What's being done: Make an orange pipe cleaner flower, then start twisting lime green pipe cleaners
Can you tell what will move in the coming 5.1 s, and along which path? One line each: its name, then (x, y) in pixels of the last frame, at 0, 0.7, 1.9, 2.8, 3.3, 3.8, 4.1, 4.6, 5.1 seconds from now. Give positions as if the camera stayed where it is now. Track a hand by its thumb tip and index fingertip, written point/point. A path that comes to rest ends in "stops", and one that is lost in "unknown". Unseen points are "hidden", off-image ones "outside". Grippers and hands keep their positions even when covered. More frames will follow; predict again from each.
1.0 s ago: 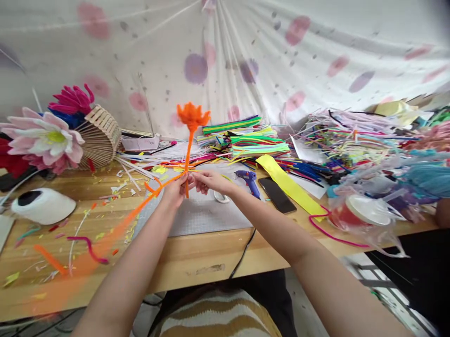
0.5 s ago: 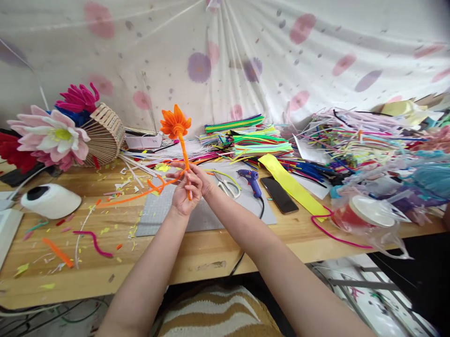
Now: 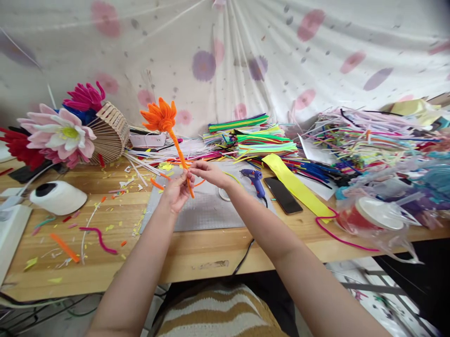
orange pipe cleaner flower: (166, 124) (183, 111) (144, 226) (156, 226) (127, 195) (143, 210) (114, 193) stops
orange pipe cleaner: (197, 183) (226, 196) (200, 187) (231, 180) (200, 184) (230, 190) (229, 176) (226, 182) (223, 186)
left hand: (186, 172)/(188, 171) (193, 170)/(188, 173) (198, 193)/(198, 193) (195, 178)/(193, 185) (195, 198)/(188, 203) (188, 191)/(180, 198) (186, 198)/(177, 201) (179, 191)/(170, 199) (182, 183)/(177, 190)
right hand: (190, 171)/(192, 174) (195, 183)/(198, 188) (202, 185)/(203, 189) (201, 183)/(200, 185) (200, 183)/(205, 187) (191, 187)/(190, 188) (193, 187)/(194, 188) (189, 186)/(187, 186) (187, 192)/(190, 194)

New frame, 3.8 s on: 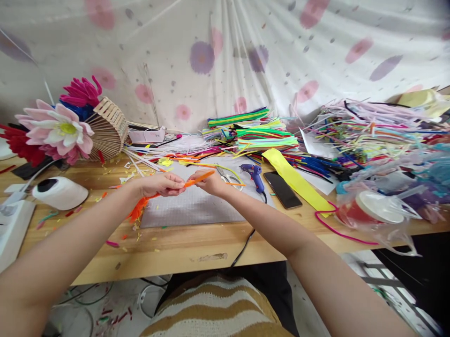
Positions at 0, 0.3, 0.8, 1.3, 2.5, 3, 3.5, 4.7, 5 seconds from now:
orange pipe cleaner flower: (141, 205) (112, 188) (111, 187) (112, 190) (143, 237) (131, 192) (126, 188) (122, 191) (118, 197)
orange pipe cleaner: (229, 184) (228, 171) (224, 177) (221, 181) (229, 176) (202, 183) (195, 174) (196, 178) (195, 182)
left hand: (186, 186)/(178, 193) (184, 193)/(175, 196) (177, 186)/(168, 194) (180, 178)/(175, 185) (191, 190)/(190, 193) (199, 193)/(192, 196) (191, 168)/(186, 172) (196, 188)/(187, 190) (190, 176)/(190, 177)
right hand: (190, 182)/(188, 183) (191, 182)/(192, 183) (187, 181)/(186, 181) (185, 187)/(189, 189) (199, 181)/(198, 182) (203, 183)/(205, 184) (195, 179)/(198, 183) (199, 173)/(199, 176) (196, 192)/(196, 196)

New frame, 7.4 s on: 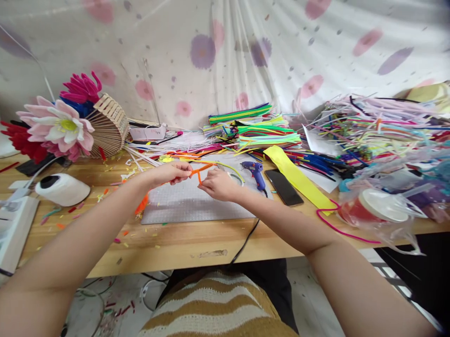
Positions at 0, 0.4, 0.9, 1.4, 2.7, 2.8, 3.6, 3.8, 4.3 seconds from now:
orange pipe cleaner flower: (143, 204) (148, 209) (151, 217) (126, 191) (119, 192) (118, 190) (116, 198) (112, 199) (126, 193)
orange pipe cleaner: (200, 178) (207, 169) (208, 173) (203, 174) (198, 174) (200, 175) (196, 172) (195, 176) (194, 185)
left hand: (194, 175)/(189, 177) (202, 165)/(198, 167) (203, 169)/(200, 172) (200, 170)/(194, 174) (193, 174)/(189, 178) (193, 178)/(187, 181) (185, 172)/(182, 176) (190, 174)/(186, 180) (195, 196)/(191, 198)
right hand: (199, 187)/(206, 189) (206, 176)/(208, 182) (209, 180)/(212, 184) (205, 178)/(209, 182) (200, 178)/(202, 183) (201, 176)/(200, 181) (196, 173)/(195, 177) (197, 177)/(194, 182) (198, 185)/(196, 188)

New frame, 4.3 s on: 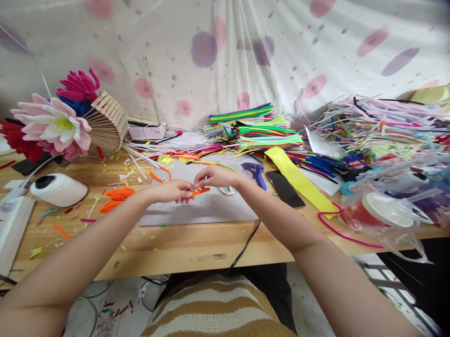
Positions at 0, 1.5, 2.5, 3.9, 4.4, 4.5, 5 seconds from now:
orange pipe cleaner flower: (123, 195) (112, 208) (114, 206) (136, 206) (132, 206) (132, 204) (138, 205)
orange pipe cleaner: (194, 187) (198, 178) (198, 177) (207, 181) (202, 178) stops
left hand: (195, 198)/(190, 200) (201, 182)/(196, 184) (203, 180)/(198, 182) (206, 183)/(204, 190) (203, 179)/(201, 186) (202, 180)/(199, 186) (204, 177)/(206, 178)
right hand: (198, 187)/(196, 190) (200, 181)/(202, 184) (200, 178)/(203, 181) (211, 168)/(211, 169) (203, 176)/(207, 183) (203, 176)/(208, 184) (204, 174)/(210, 180)

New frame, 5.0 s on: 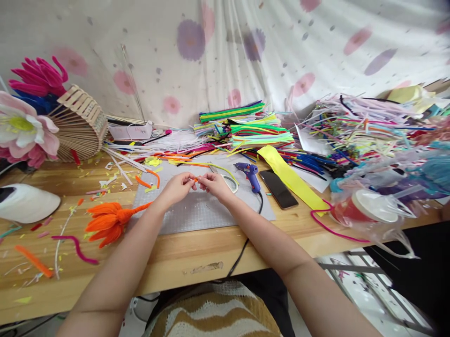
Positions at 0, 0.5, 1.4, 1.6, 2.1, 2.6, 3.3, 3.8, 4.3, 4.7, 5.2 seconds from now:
orange pipe cleaner flower: (121, 217) (122, 219) (120, 209) (100, 206) (136, 243) (138, 247) stops
blue hot glue gun: (250, 172) (250, 172) (250, 172) (250, 172) (250, 172) (250, 172) (252, 172) (253, 162) (225, 180) stops
left hand: (196, 181)/(198, 182) (192, 182)/(195, 185) (200, 182)/(198, 182) (198, 179)/(195, 184) (206, 184)/(203, 186) (201, 188)/(201, 186) stops
right hand: (196, 177)/(202, 184) (197, 178)/(198, 181) (204, 180)/(203, 179) (205, 178)/(204, 180) (204, 180)/(204, 182) (202, 183)/(201, 185) (252, 182)/(259, 184) (246, 166)/(242, 172) (219, 187)/(219, 187) stops

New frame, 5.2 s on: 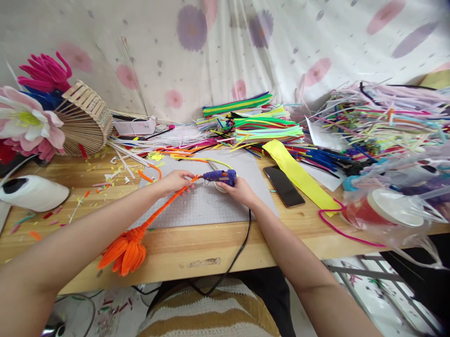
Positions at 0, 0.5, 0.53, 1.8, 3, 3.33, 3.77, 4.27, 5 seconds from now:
orange pipe cleaner flower: (134, 240) (133, 239) (133, 240) (136, 242) (129, 245) (127, 247) (123, 248) (112, 243) (91, 220)
blue hot glue gun: (224, 177) (228, 175) (230, 174) (253, 167) stops
left hand: (198, 185)/(197, 179) (196, 185)/(196, 179) (196, 184)/(196, 179) (194, 180)/(197, 178) (198, 176)/(194, 180) (199, 177)/(193, 181) (198, 178)/(190, 183) (201, 180)/(189, 184) (186, 159)/(180, 164)
right hand: (217, 183)/(217, 180) (220, 181)/(221, 178) (222, 179)/(223, 178) (200, 175)/(205, 167) (197, 177)/(205, 169) (196, 177)/(203, 169) (195, 179)/(200, 169) (196, 182)/(205, 169) (194, 180)/(205, 170)

